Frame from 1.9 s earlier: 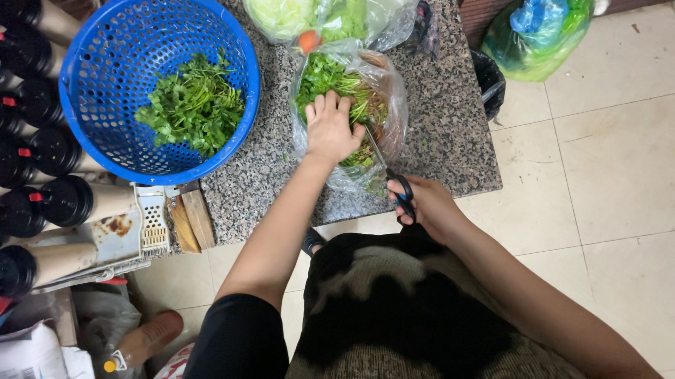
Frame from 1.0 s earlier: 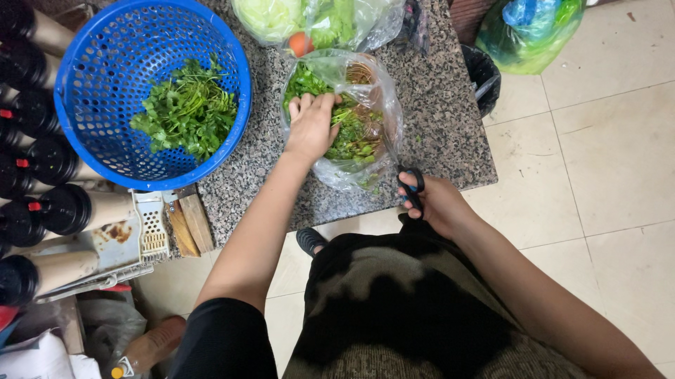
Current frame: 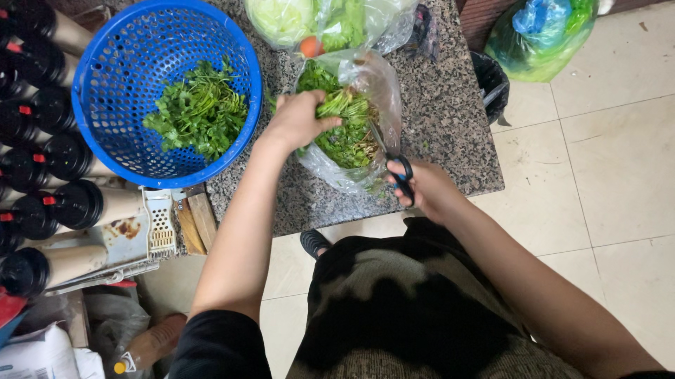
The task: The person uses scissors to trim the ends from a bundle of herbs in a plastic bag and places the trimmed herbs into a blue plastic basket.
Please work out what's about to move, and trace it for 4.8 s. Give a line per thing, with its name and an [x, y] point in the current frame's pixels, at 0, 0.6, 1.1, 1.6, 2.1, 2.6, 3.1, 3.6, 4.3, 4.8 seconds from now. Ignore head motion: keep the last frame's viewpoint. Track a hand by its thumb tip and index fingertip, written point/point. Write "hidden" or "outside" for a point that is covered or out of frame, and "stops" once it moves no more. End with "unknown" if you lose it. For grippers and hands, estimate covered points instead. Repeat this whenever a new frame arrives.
black and blue scissors: [390, 159] [379, 189] [377, 192] [372, 187] [370, 187] [375, 183] [398, 186] [391, 182] [382, 182] [390, 182]
thick bunch of green herbs: [331, 105] [332, 149] [321, 143] [318, 146] [314, 142] [318, 146] [321, 156] [324, 164] [328, 158] [327, 149]
left hand: [342, 125]/[327, 104] [337, 174]/[332, 139] [324, 164]/[321, 137] [326, 166]/[323, 133] [323, 162]/[315, 130] [325, 165]/[320, 135] [327, 175]/[320, 142] [339, 169]/[342, 172] [347, 166]/[336, 149] [332, 174]/[332, 139]
right hand: [390, 164]/[391, 176] [389, 196]/[390, 207] [387, 197]/[390, 209] [387, 186]/[380, 198] [384, 191]/[381, 204] [387, 186]/[385, 195] [397, 195]/[397, 194] [398, 192]/[389, 180] [389, 190]/[383, 191] [398, 189]/[393, 186]

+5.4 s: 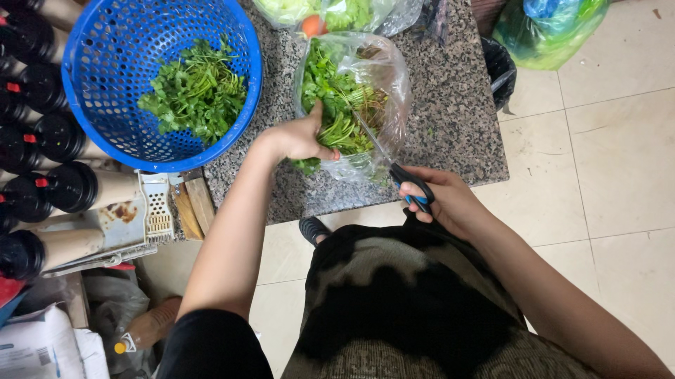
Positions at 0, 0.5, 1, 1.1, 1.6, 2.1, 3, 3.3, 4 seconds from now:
black and blue scissors: [398, 172] [389, 168] [395, 166] [392, 170] [393, 165] [393, 163] [392, 156] [396, 158] [388, 165]
thick bunch of green herbs: [332, 136] [276, 132] [328, 144] [327, 138] [327, 145] [280, 126] [216, 110] hidden hidden
left hand: [336, 161]/[313, 100] [292, 150]/[267, 95] [334, 166]/[308, 105] [331, 161]/[302, 102] [335, 166]/[305, 104] [292, 144]/[256, 89] [342, 108]/[357, 99] [336, 99]/[344, 88] [343, 107]/[341, 106]
right hand: [406, 185]/[396, 172] [398, 179]/[388, 169] [402, 179]/[393, 165] [400, 188]/[391, 171] [398, 173]/[392, 173] [400, 173]/[396, 179] [398, 164]/[397, 172] [402, 165]/[401, 174] [395, 173]/[388, 171]

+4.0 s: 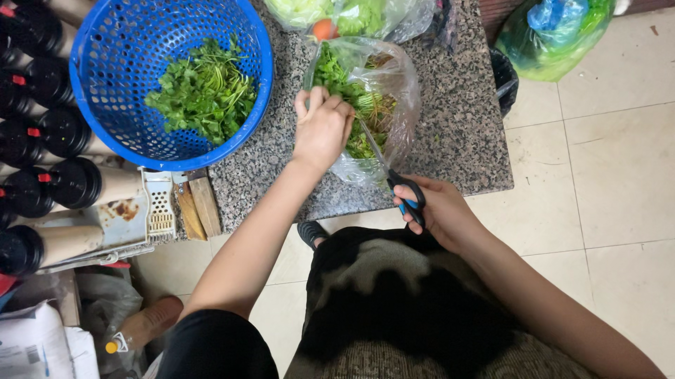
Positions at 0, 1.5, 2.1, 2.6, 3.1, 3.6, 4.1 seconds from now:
black and blue scissors: [393, 178] [390, 183] [386, 181] [409, 189] [422, 187] [383, 168] [396, 178]
small green herb sprig: hidden [322, 157] [322, 159] [328, 150] [328, 140] [332, 154] [213, 57]
left hand: [350, 117]/[348, 116] [338, 156]/[329, 147] [337, 158]/[338, 149] [340, 148]/[343, 145] [339, 140]/[340, 135] [346, 153]/[349, 148] [245, 83]/[231, 67]
right hand: [401, 188]/[393, 184] [400, 185]/[399, 199] [395, 178]/[393, 187] [421, 197]/[414, 209] [414, 212]/[419, 192] [392, 173]/[391, 178] [412, 181]/[407, 188]

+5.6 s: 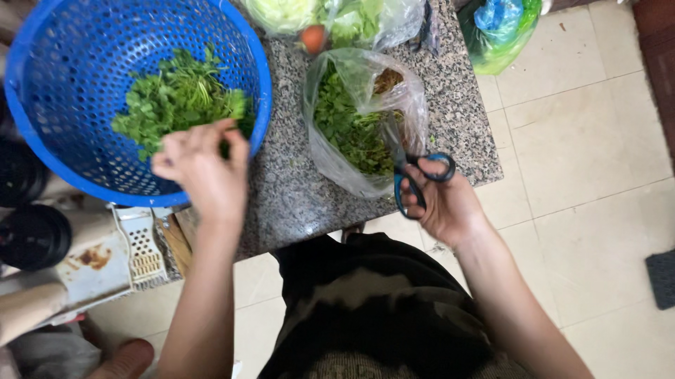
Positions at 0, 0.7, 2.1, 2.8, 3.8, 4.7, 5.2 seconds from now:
black and blue scissors: [402, 161] [423, 120] [412, 190] [402, 190] [397, 196] [403, 198] [400, 187]
small bunch of green herbs: hidden hidden [360, 104] [372, 103] [363, 152] [339, 131] [311, 144]
left hand: [232, 132]/[232, 126] [349, 119]/[357, 106] [359, 115]/[357, 97] [373, 110]/[365, 104] [351, 157]/[353, 155] [350, 129]/[359, 130] [290, 106]/[313, 100]
right hand: [424, 160]/[408, 172] [443, 120]/[430, 132] [424, 200]/[416, 211] [410, 200]/[400, 199] [404, 204]/[398, 214] [422, 210]/[408, 217] [420, 198]/[402, 201]

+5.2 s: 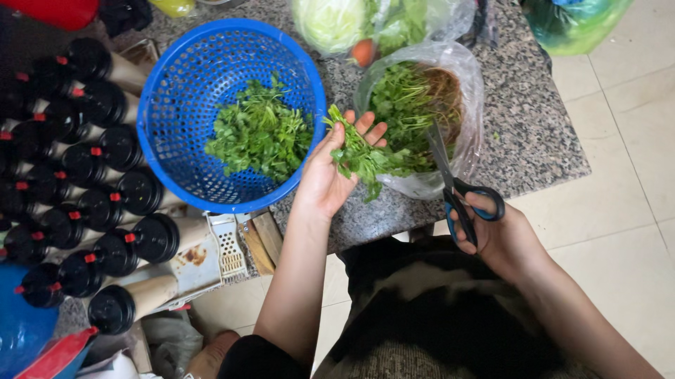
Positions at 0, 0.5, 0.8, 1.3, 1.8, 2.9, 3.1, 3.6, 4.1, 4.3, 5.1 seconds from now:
small bunch of green herbs: [359, 154] [230, 102] [257, 129] hidden hidden hidden hidden hidden hidden hidden hidden
leafy bunch of green herbs: hidden hidden hidden hidden [419, 112] [412, 147] [410, 149] [396, 136] [383, 135] stops
left hand: [335, 123]/[355, 114] [246, 109]/[235, 93] [327, 126]/[329, 111] [413, 133]/[416, 126] [419, 122]/[413, 129] [415, 163]/[408, 149] [404, 168]/[404, 142] [401, 146]/[399, 142] [389, 148]/[386, 129] [385, 145]/[385, 127] [392, 138]/[400, 122]
right hand: [474, 196]/[456, 200] [471, 198]/[456, 204] [472, 199]/[457, 205] [477, 198]/[461, 204] [473, 200]/[459, 201] [444, 205]/[442, 192] [447, 204]/[442, 197] [460, 197]/[452, 204] [451, 199]/[446, 206] [461, 194]/[453, 199] [448, 200]/[440, 189]

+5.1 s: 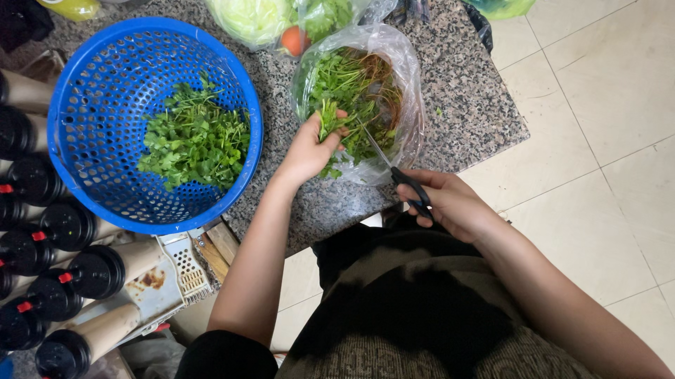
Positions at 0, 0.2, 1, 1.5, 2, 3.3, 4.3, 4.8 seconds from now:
leafy bunch of green herbs: [330, 128] [334, 129] [294, 128] [184, 165] [195, 151] [197, 150] hidden hidden
small bunch of green herbs: hidden hidden hidden hidden hidden [360, 118] [356, 142] [356, 140]
left hand: [341, 133]/[346, 116] [352, 139]/[348, 120] [298, 114]/[302, 98] [159, 146]/[161, 126] [250, 159]/[193, 130] [360, 133]/[355, 116] [360, 162]/[357, 135] [354, 146]/[352, 138]
right hand: [403, 188]/[397, 176] [404, 191]/[395, 176] [422, 173]/[417, 182] [417, 179]/[412, 190] [412, 183]/[407, 193] [416, 180]/[408, 184] [405, 188]/[400, 178] [402, 190]/[399, 179]

